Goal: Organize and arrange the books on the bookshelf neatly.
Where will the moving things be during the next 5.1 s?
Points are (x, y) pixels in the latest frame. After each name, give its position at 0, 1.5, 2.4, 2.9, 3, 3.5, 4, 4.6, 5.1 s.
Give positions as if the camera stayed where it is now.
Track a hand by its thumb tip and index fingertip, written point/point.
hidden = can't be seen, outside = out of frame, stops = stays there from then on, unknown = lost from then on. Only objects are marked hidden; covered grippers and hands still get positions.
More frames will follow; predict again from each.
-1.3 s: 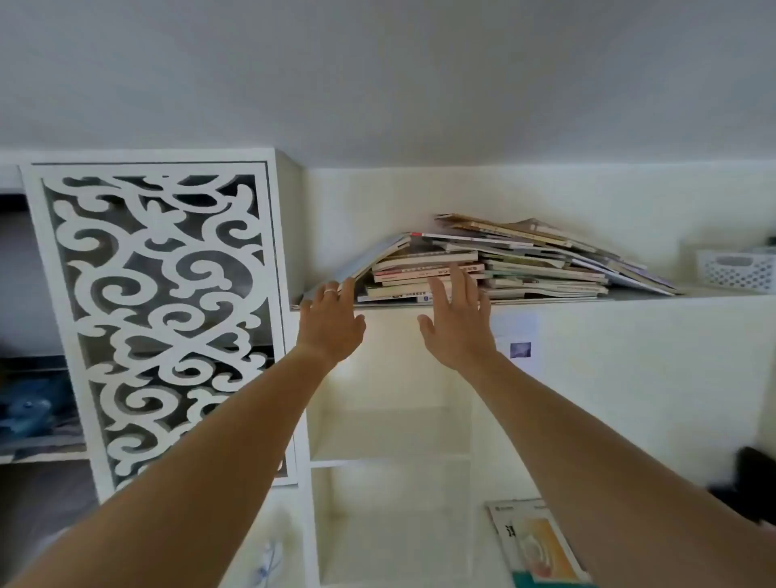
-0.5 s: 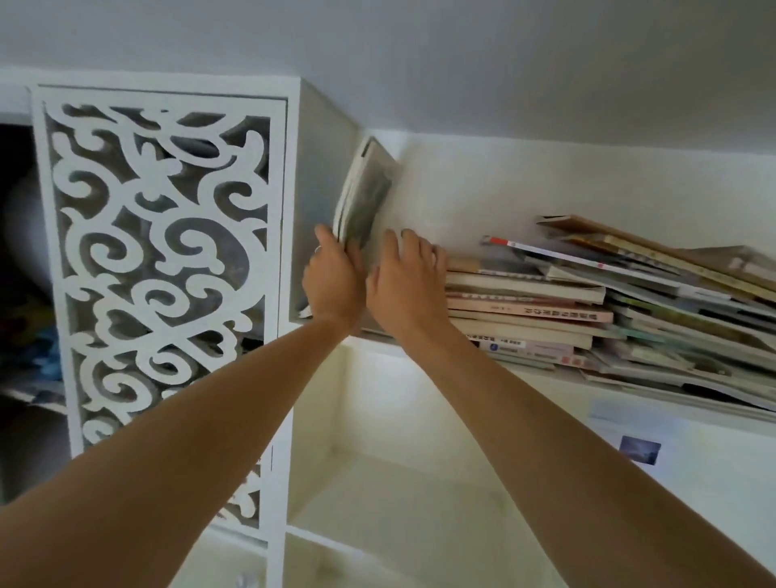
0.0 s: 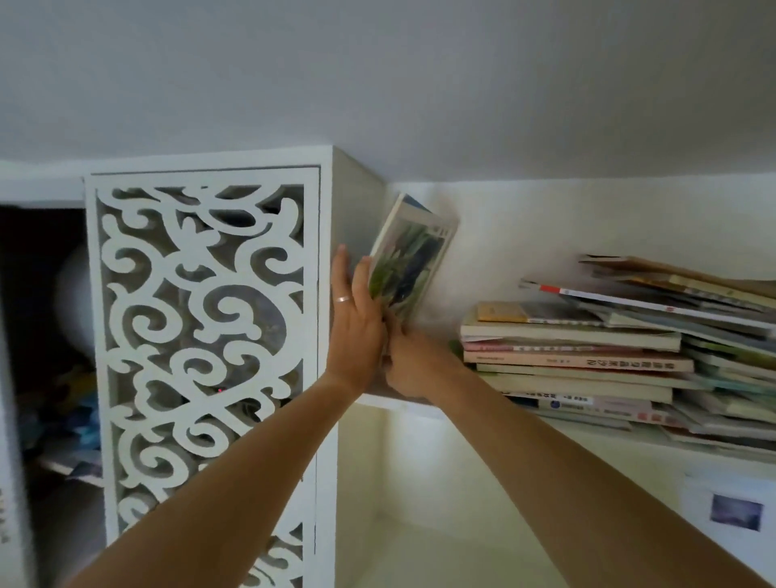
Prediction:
white magazines with green picture cover: (406, 261) (347, 263) stops
brown book with thin cream book: (679, 276) (679, 276) (625, 268) (443, 291) (442, 279) (411, 241) (388, 280) (382, 279) (396, 295)
left hand: (378, 298)/(362, 257) (520, 297)/(528, 252) (485, 263)/(494, 265) (418, 285)/(422, 288) (417, 267)/(407, 267) (397, 219)/(381, 212) (396, 271)/(366, 235) (394, 301)/(365, 269) (395, 311)/(377, 251)
right hand: (380, 353)/(381, 319) (551, 238)/(562, 218) (586, 262)/(581, 245) (466, 296)/(463, 277) (468, 289)/(466, 271) (404, 270)/(414, 253) (363, 322)/(399, 293) (402, 332)/(403, 324) (617, 290)/(638, 270)

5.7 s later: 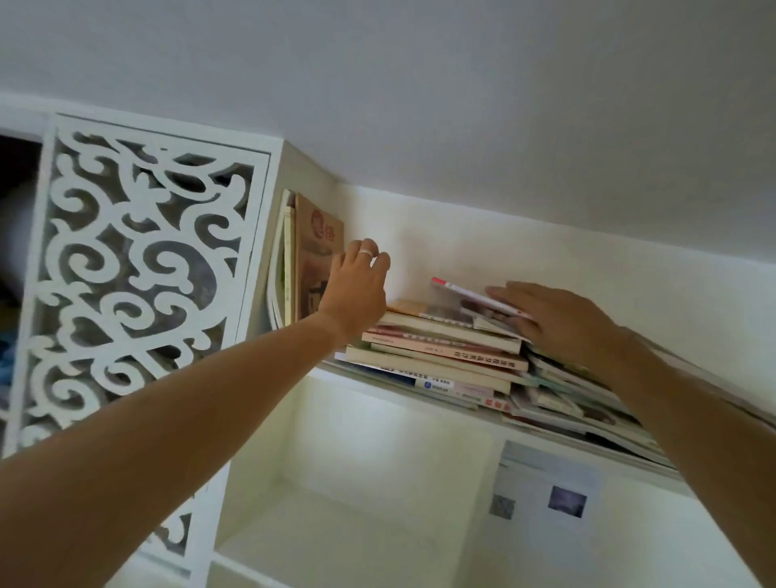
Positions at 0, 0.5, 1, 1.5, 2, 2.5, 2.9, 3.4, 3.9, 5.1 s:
brown book with thin cream book: (313, 267) (313, 267) (313, 267) (313, 267) (297, 257) (295, 251) (291, 263) stops
orange magazine: (503, 306) (329, 210) (301, 251) (308, 267) (312, 263) (318, 264) (308, 260) (318, 260) stops
small books with purple illustrated cover: (533, 316) (533, 316) (533, 316) (533, 316) (533, 316) (533, 316) (533, 316) (533, 316) (528, 305) (449, 259)
left hand: (372, 286)/(382, 265) (369, 204)/(379, 234) (318, 238)/(311, 228) (308, 271)/(290, 237) (301, 269)/(293, 269) (309, 275)/(297, 280) (341, 256)/(344, 256) (472, 309)/(471, 294) (503, 309)/(510, 293) (443, 267)/(388, 214)
right hand: (513, 316)/(494, 287) (362, 248)/(358, 247) (297, 309)/(323, 270) (289, 314)/(313, 286) (283, 309)/(319, 284) (281, 321)/(310, 279) (334, 308)/(335, 318) (512, 329)/(524, 313) (531, 305)/(530, 308) (463, 274)/(469, 262)

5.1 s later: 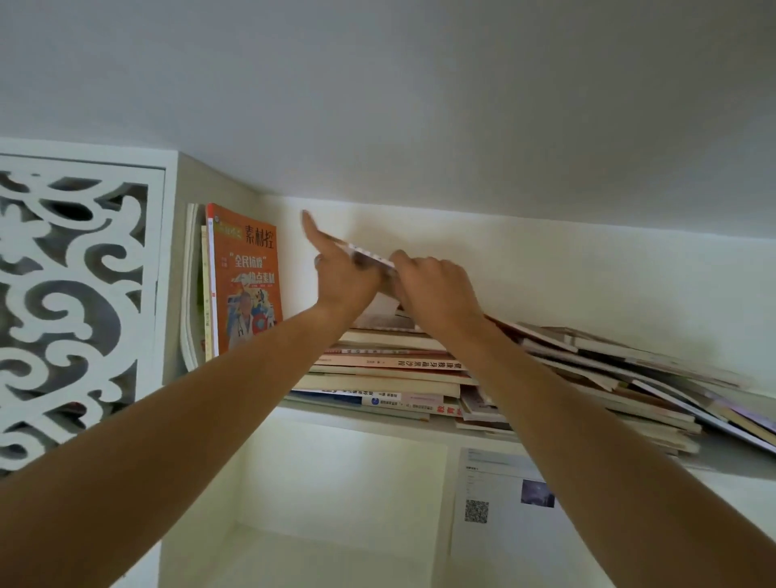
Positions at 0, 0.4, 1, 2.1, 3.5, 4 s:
small books with purple illustrated cover: (378, 263) (343, 268) (281, 268) (269, 246) (223, 315) (223, 315)
white books with orange cartoon cover: hidden hidden hidden hidden (438, 329) (454, 322)
left hand: (376, 271)/(310, 222) (342, 240)/(271, 262) (326, 278)/(327, 280) (307, 248)/(294, 240) (328, 266)/(334, 283) (442, 316)/(440, 307)
right hand: (396, 277)/(402, 263) (393, 296)/(395, 279) (407, 318)/(399, 312) (313, 313)/(312, 253) (331, 297)/(334, 315) (456, 335)/(460, 322)

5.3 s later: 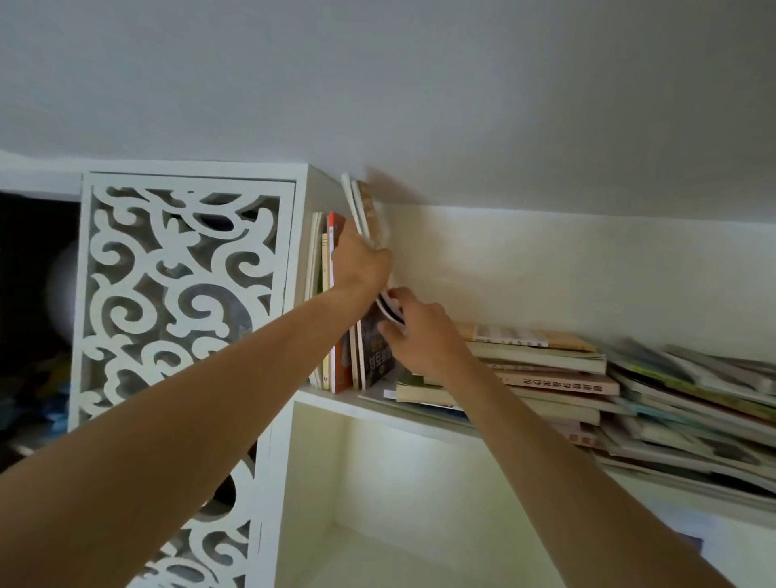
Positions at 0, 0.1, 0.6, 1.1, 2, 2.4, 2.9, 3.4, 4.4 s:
white books with orange cartoon cover: (370, 242) (369, 249) (377, 302) (365, 287) stops
cream book with small pink book: (521, 352) (521, 352) (521, 352) (521, 352) (540, 353) (528, 329) (393, 289) (385, 307) (385, 307)
pink and cream books with baby cover: (521, 395) (521, 395) (521, 395) (521, 395) (521, 395) (521, 395) (521, 395) (521, 395) (516, 377)
left hand: (382, 253)/(373, 231) (370, 248)/(359, 232) (382, 275)/(391, 229) (491, 315)/(490, 301) (517, 366)/(512, 338) (487, 349)/(511, 299) (407, 291)/(386, 274) (410, 331)/(415, 323) (504, 391)/(495, 349)
right hand: (378, 321)/(387, 291) (365, 332)/(372, 299) (459, 321)/(471, 336) (545, 309)/(557, 336) (565, 332)/(562, 331) (554, 336)/(572, 304) (474, 337)/(486, 308) (460, 339)/(462, 345) (562, 337)/(559, 325)

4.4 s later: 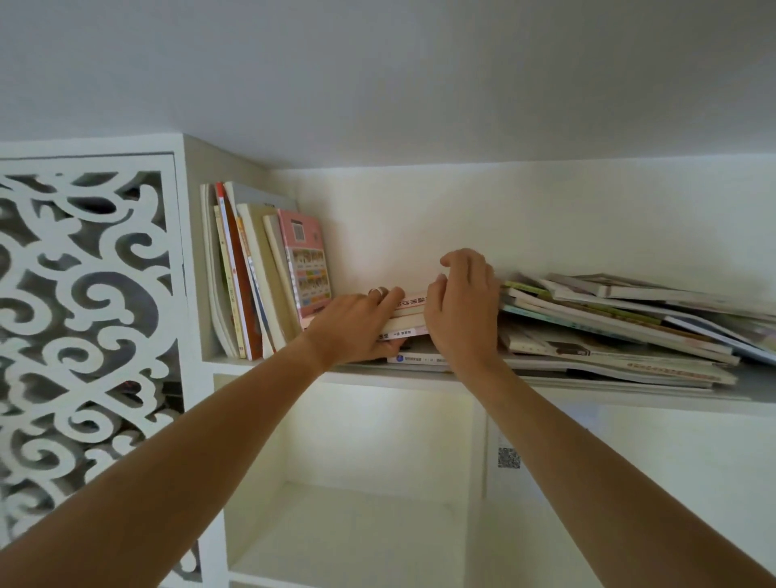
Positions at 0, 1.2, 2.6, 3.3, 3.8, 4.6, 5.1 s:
pink and cream books with baby cover: (410, 319) (318, 274) (328, 271) stops
books with white and yellow cover: (624, 290) (624, 290) (624, 290) (604, 294) (635, 284) (640, 286) (534, 244)
left hand: (406, 334)/(397, 298) (344, 273)/(296, 234) (427, 355)/(424, 344) (567, 305)/(547, 266) (515, 274)/(507, 280) (587, 273)/(597, 265) (486, 216)/(501, 204)
right hand: (444, 277)/(444, 267) (315, 351)/(346, 273) (453, 303)/(488, 279) (587, 301)/(590, 282) (617, 283)/(628, 269) (611, 282)/(618, 272) (570, 269)/(569, 243)

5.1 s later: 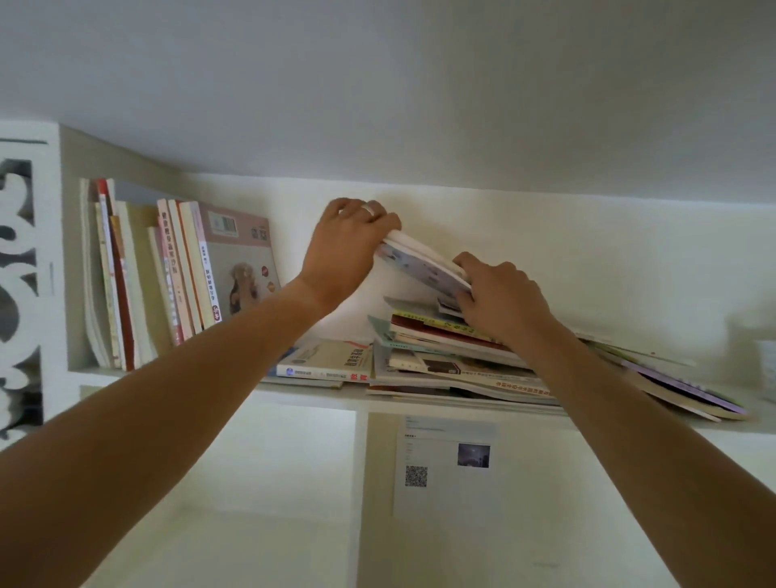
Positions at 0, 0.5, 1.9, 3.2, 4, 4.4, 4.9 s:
books with white and yellow cover: (424, 263) (261, 231) (239, 271) stops
left hand: (374, 233)/(391, 223) (308, 257)/(266, 217) (256, 352)/(261, 354) (473, 325)/(453, 301) (347, 354)/(333, 350) (325, 384)/(322, 336) (318, 338)/(307, 346)
right hand: (452, 289)/(455, 264) (275, 293)/(288, 293) (282, 366)/(278, 356) (537, 326)/(566, 343) (350, 358)/(350, 316) (341, 385)/(362, 351) (339, 367)/(360, 348)

